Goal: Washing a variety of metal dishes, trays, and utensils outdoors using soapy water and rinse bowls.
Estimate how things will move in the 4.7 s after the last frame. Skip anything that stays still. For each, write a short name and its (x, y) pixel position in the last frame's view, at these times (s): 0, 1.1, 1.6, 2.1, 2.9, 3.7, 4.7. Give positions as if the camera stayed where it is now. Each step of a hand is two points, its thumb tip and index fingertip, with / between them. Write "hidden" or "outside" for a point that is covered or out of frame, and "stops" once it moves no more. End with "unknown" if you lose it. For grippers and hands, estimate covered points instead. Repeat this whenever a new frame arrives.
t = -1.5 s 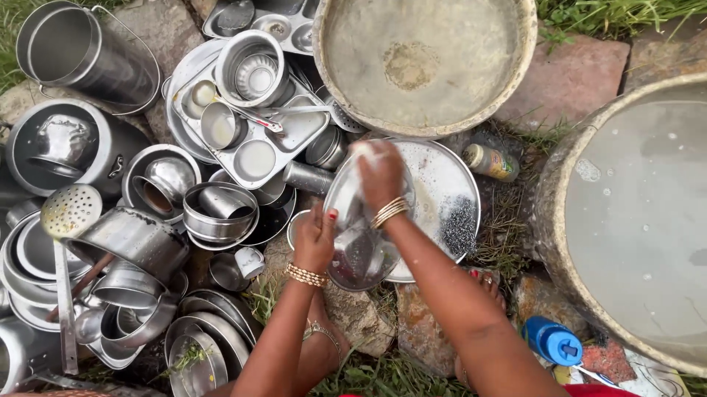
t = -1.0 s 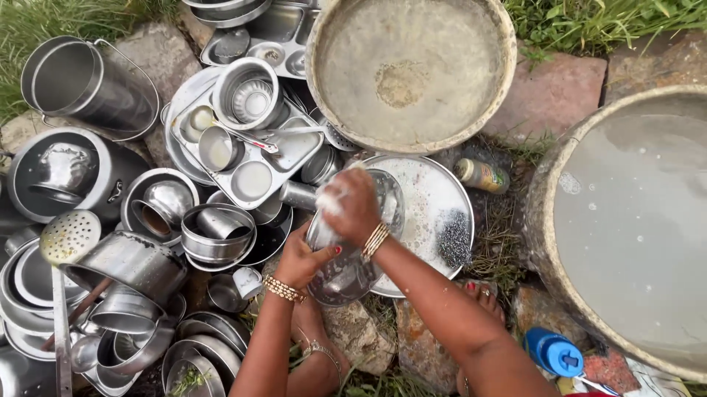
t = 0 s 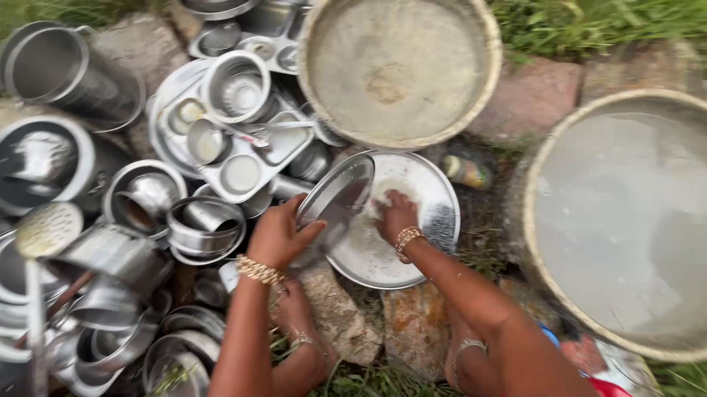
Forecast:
round steel compartment plate: (331, 210) (594, 195) (672, 207) (614, 175) (607, 246) (624, 171) (502, 113)
white soapy scrub cloth: (387, 198) (390, 238) stops
left hand: (322, 226)/(307, 198) (564, 248)/(565, 234) (659, 213)/(668, 208) (558, 143)/(556, 153) (567, 203)/(560, 214) (571, 187)/(549, 190) (438, 129)/(423, 114)
right hand: (374, 215)/(376, 198) (638, 241)/(632, 246) (692, 262)/(662, 266) (665, 193)/(645, 185) (669, 277)/(649, 280) (617, 236)/(647, 225) (563, 118)/(576, 86)

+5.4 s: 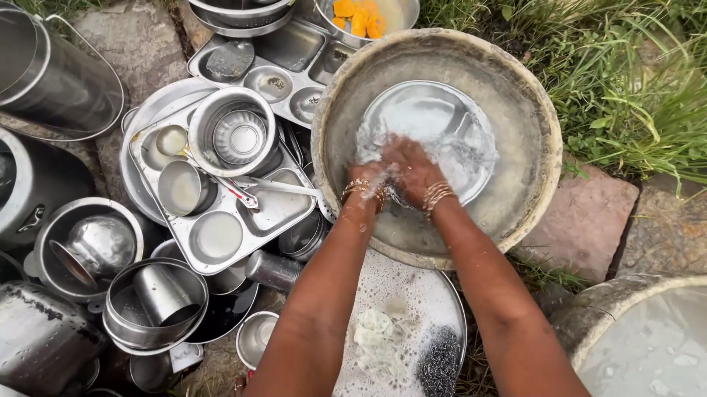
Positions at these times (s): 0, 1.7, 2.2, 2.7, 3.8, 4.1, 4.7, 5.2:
round steel compartment plate: (426, 143) outside outside hidden hidden hidden hidden hidden
white soapy scrub cloth: (376, 331) hidden hidden hidden (386, 299) (387, 305) (394, 318) (397, 334)
rectangular steel compartment tray: (221, 193) hidden hidden hidden (241, 153) (225, 161) (144, 184) (159, 225)
fluted steel mould bowl: (234, 132) (234, 132) (234, 132) (234, 132) (234, 132) (251, 112) (271, 105) (271, 105)
small steel bowl: (184, 189) (184, 189) (184, 189) (184, 189) (184, 189) (195, 154) (211, 152) (299, 178)
spoon with red-tipped handle: (215, 176) (215, 176) (215, 176) (215, 176) (215, 176) (219, 151) hidden hidden
flat steel serving spoon: (289, 189) (289, 189) (289, 189) (289, 189) (289, 189) (293, 168) (316, 164) (316, 164)
left hand: (379, 166)/(367, 169) outside outside outside (219, 202)/(196, 200) (190, 214)/(181, 210) (79, 174)/(74, 174) (61, 181)/(63, 179)

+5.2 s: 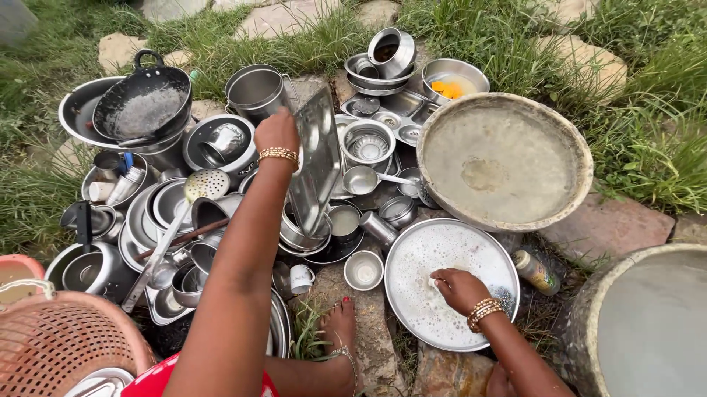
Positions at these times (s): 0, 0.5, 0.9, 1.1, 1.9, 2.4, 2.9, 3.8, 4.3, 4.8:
white soapy scrub cloth: (439, 283) (432, 280) (432, 272) (436, 279) (450, 284) (441, 245) (436, 245) (441, 229) (438, 227) (449, 236)
rectangular steel compartment tray: (314, 160) (295, 178) (291, 156) (298, 155) (360, 232) (387, 236) (386, 250) stops
food-stained rectangular steel compartment tray: hidden hidden (259, 197) (277, 184) stops
left hand: (282, 124)/(282, 124) (236, 148)/(237, 149) (249, 125)/(235, 117) (265, 110)/(247, 96) (311, 222)/(309, 193) (343, 226)/(344, 199) (340, 237)/(336, 209) (347, 239)/(342, 210) stops
right hand: (437, 283)/(434, 279) (429, 288)/(428, 286) (429, 285)/(429, 284) (432, 269)/(431, 263) (429, 294)/(428, 272) (446, 259)/(450, 242) (433, 258)/(424, 253) (439, 235)/(445, 225) (440, 238)/(451, 222) (460, 239)/(455, 232)

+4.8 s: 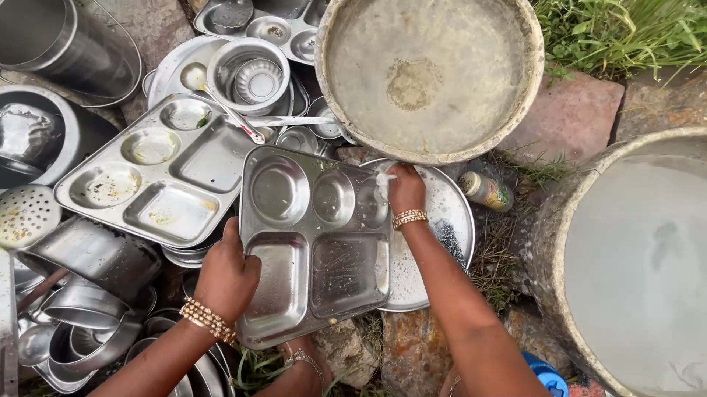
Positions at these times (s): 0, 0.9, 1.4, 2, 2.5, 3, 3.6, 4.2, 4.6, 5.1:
white soapy scrub cloth: (386, 183) (375, 271) (364, 196) (360, 168) (302, 204) (283, 162) (274, 159) (239, 297) (242, 255) (305, 262)
rectangular steel compartment tray: (315, 243) (313, 238) (303, 247) (293, 246) (296, 239) (298, 239) (299, 229) (300, 221) (312, 216) (362, 229)
left hand: (250, 259)/(232, 220) (244, 250)/(233, 216) (234, 264)/(211, 226) (226, 266)/(211, 231) (230, 262)/(216, 225) (238, 253)/(224, 219) (240, 238)/(230, 202) (207, 205)/(247, 200) (236, 210)/(251, 196) (282, 247)/(276, 225)
right hand: (398, 183)/(391, 176) (388, 259)/(380, 255) (370, 194)/(372, 185) (356, 180)/(352, 174) (302, 206)/(301, 191) (285, 166)/(290, 143) (273, 194)/(263, 181) (248, 302)/(229, 280) (232, 270)/(240, 241) (312, 284)/(296, 267)

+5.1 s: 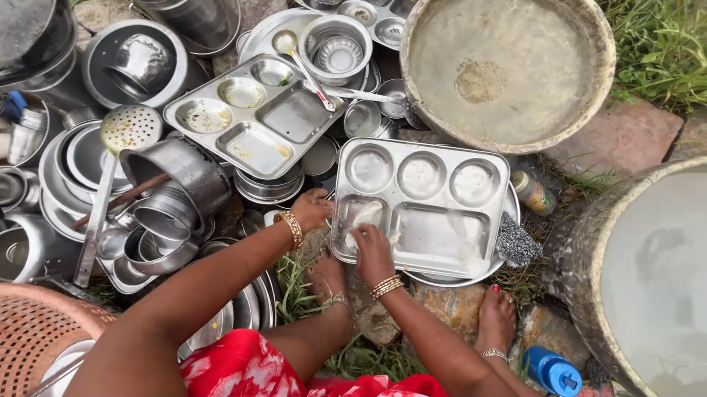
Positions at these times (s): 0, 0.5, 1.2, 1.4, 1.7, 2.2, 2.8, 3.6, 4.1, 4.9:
white soapy scrub cloth: (360, 228) (430, 213) (376, 194) (318, 168) (316, 239) (330, 219) (410, 217) (371, 174) (353, 184) (428, 178)
rectangular steel compartment tray: (420, 207) (377, 188) (357, 180) (363, 174) (362, 181) (363, 176) (367, 172) (366, 182) (365, 183) (372, 212)
left hand: (337, 212)/(332, 192) (317, 191)/(305, 170) (301, 172)/(298, 160) (302, 167)/(305, 158) (302, 169)/(304, 157) (308, 173)/(305, 153) (308, 189)/(301, 154) (298, 205)/(296, 169) (299, 206)/(294, 169) (338, 238)/(363, 180)
right hand: (362, 250)/(351, 231) (446, 205)/(444, 197) (393, 197)/(384, 187) (311, 185)/(321, 154) (325, 239)/(310, 231) (336, 222)/(331, 212) (385, 205)/(408, 198) (349, 200)/(373, 169) (341, 216)/(368, 191) (423, 192)/(423, 182)

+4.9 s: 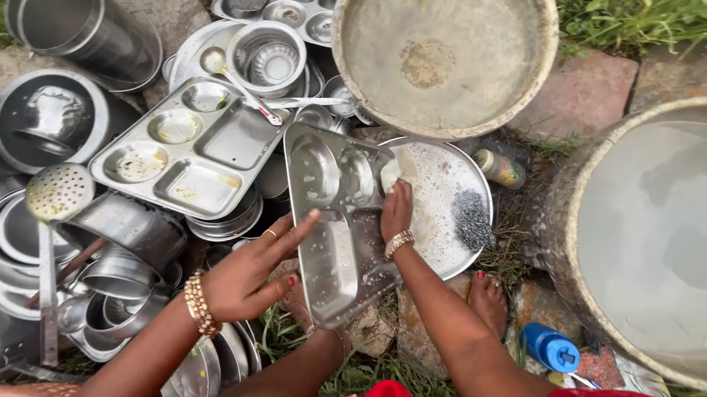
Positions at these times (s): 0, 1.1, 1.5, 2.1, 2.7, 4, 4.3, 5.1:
white soapy scrub cloth: (392, 175) (317, 205) (380, 205) (288, 191) (427, 191) (303, 129) (376, 157) (312, 109)
rectangular steel compartment tray: (342, 221) (341, 186) (350, 186) (346, 182) (329, 206) (318, 211) (314, 216) (323, 206)
left hand: (295, 272)/(309, 206) (270, 188)/(267, 181) (284, 191)/(290, 180) (262, 180)/(296, 190) (269, 217)/(270, 204) (267, 226)/(260, 205) (259, 231)/(251, 208) (270, 231)/(264, 206)
right hand: (390, 190)/(388, 179) (341, 213)/(330, 200) (381, 219)/(384, 206) (280, 234)/(281, 206) (412, 216)/(411, 201) (293, 174)/(291, 140) (378, 156)/(376, 145) (322, 111)/(319, 100)

